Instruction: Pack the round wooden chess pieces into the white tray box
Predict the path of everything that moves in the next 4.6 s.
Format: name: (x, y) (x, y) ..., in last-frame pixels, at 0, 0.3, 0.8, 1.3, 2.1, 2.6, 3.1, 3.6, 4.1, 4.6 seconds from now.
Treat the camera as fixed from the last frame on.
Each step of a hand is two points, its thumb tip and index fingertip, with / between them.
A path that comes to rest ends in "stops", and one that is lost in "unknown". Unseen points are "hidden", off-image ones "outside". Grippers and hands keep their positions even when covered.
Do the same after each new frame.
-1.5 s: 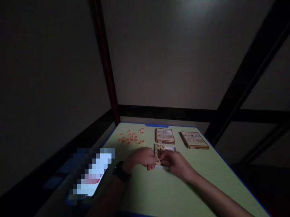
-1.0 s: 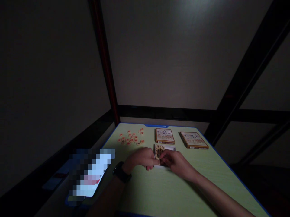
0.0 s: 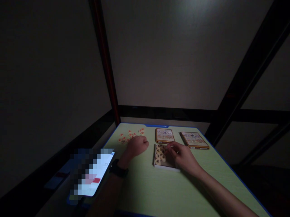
round wooden chess piece with black character: (139, 143) (139, 143) (138, 143) (163, 155) (164, 163) stops
round wooden chess piece with black character: (120, 141) (120, 141) (120, 141) (120, 141) (120, 141) (120, 141) (120, 141) (128, 141) (137, 141) (147, 140)
left hand: (148, 146)/(147, 151) (137, 142)/(137, 141) (138, 144)/(139, 143) (163, 158)/(164, 153) (158, 156)/(151, 159) (157, 155)/(151, 160) (149, 143)/(147, 149) (123, 139)/(124, 139) (123, 139)/(125, 140) (146, 142)/(145, 140)
right hand: (168, 151)/(165, 151) (169, 147)/(167, 147) (168, 148)/(166, 150) (163, 156)/(158, 155) (170, 165)/(167, 172) (170, 164)/(167, 170) (169, 160)/(168, 165) (169, 159)/(168, 163) (169, 159)/(167, 163) (167, 152)/(164, 153)

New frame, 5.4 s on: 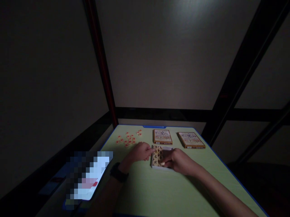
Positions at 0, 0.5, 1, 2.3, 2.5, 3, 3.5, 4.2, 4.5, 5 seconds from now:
left hand: (155, 150)/(149, 156) (156, 155)/(150, 164) (158, 160)/(150, 166) (149, 151)/(144, 156) (132, 141)/(131, 141) (147, 146)/(147, 145) (151, 156)/(155, 153) (153, 158)/(154, 158) stops
right hand: (167, 165)/(164, 170) (167, 165)/(165, 171) (167, 165)/(163, 170) (165, 157)/(167, 161) (166, 149)/(166, 153) (148, 132)/(143, 133) (141, 132)/(138, 131) (143, 133)/(138, 135) (139, 135)/(137, 136) (129, 146)/(124, 149)

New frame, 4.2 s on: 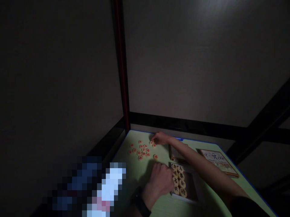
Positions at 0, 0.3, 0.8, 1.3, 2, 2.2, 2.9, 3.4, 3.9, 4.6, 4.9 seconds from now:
round wooden chess piece with red character: (151, 143) (151, 143) hidden hidden (186, 157) (190, 160) (189, 170) (192, 170) (193, 173) (192, 167) (192, 167)
round wooden chess piece with red character: (140, 157) (140, 157) (140, 157) (140, 158) hidden hidden hidden hidden hidden (198, 168) (194, 169)
left hand: (170, 178)/(170, 177) (169, 175)/(169, 175) (170, 176)/(169, 174) (171, 174)/(172, 166) (181, 153)/(181, 151) (188, 158)/(185, 154) (188, 163)/(183, 161) (188, 166)/(184, 160) unknown
right hand: (156, 143)/(151, 143) (152, 144)/(150, 146) (142, 159)/(137, 161) (141, 160)/(137, 160) (185, 157)/(181, 153) (187, 161)/(184, 154) (188, 169)/(183, 163) (190, 171)/(186, 163) (189, 172)/(185, 164) (190, 168)/(186, 159) (188, 172)/(184, 170)

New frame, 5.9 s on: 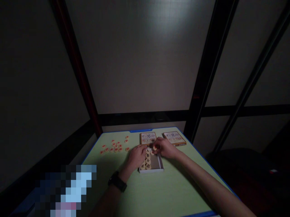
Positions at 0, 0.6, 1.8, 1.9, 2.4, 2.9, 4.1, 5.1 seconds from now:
left hand: (143, 150)/(148, 148) (144, 150)/(148, 149) (124, 142)/(124, 140) (120, 141)/(117, 140) (122, 144)/(122, 140) (128, 150)/(129, 144) (117, 143)/(120, 141) (111, 150)/(112, 152)
right hand: (155, 152)/(153, 149) (154, 156)/(150, 150) (154, 151)/(150, 146) (153, 149)/(150, 146) (143, 138)/(139, 135) (129, 141)/(128, 144) (134, 146)/(129, 148) (133, 152)/(130, 154)

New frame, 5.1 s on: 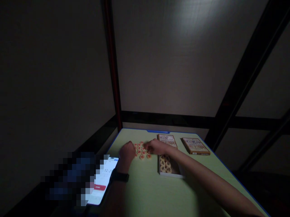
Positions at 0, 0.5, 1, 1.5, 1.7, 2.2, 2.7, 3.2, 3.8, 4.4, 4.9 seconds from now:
round wooden chess piece with red character: hidden hidden hidden hidden hidden hidden hidden hidden (150, 137) (166, 145) (168, 150)
round wooden chess piece with red character: hidden hidden hidden hidden hidden hidden hidden hidden (155, 139) (170, 145) (170, 151)
left hand: (130, 145)/(131, 147) (131, 144)/(131, 146) (131, 141)/(131, 144) (132, 144)/(134, 144) (130, 146)/(133, 142) (127, 146)/(129, 145) (127, 140)/(129, 138) (125, 138)/(128, 135) (150, 137)/(150, 138) (167, 141)/(168, 145) (170, 146)/(170, 149)
right hand: (151, 151)/(147, 152) (148, 146)/(143, 147) (145, 141)/(142, 142) (151, 145)/(147, 146) (147, 142)/(143, 144) (138, 147)/(135, 148) (137, 149)/(135, 148) (137, 154)/(136, 155) (151, 140)/(148, 137) (171, 148)/(168, 145) (171, 153)/(167, 148)

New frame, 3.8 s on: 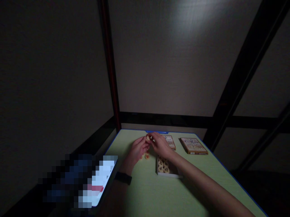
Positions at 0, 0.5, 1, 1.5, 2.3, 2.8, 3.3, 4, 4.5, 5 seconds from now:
round wooden chess piece with red character: (148, 138) (164, 145) (166, 150) (165, 152) (170, 155) (169, 155) (169, 154) (168, 154) (168, 154) (169, 156)
round wooden chess piece with red character: (153, 140) (168, 146) (168, 151) (171, 153) (174, 157) (173, 157) hidden hidden hidden hidden
left hand: (148, 137)/(148, 139) (165, 141)/(166, 145) (168, 146)/(168, 149) (167, 154)/(168, 150) (170, 157)/(170, 155) (168, 158)/(169, 152) (168, 156)/(170, 153) (168, 156)/(169, 153) (168, 157)/(170, 152) (143, 137)/(145, 136)
right hand: (149, 141)/(146, 138) (168, 149)/(166, 145) (169, 154)/(165, 149) (175, 157)/(173, 154) (176, 158)/(174, 156) stops

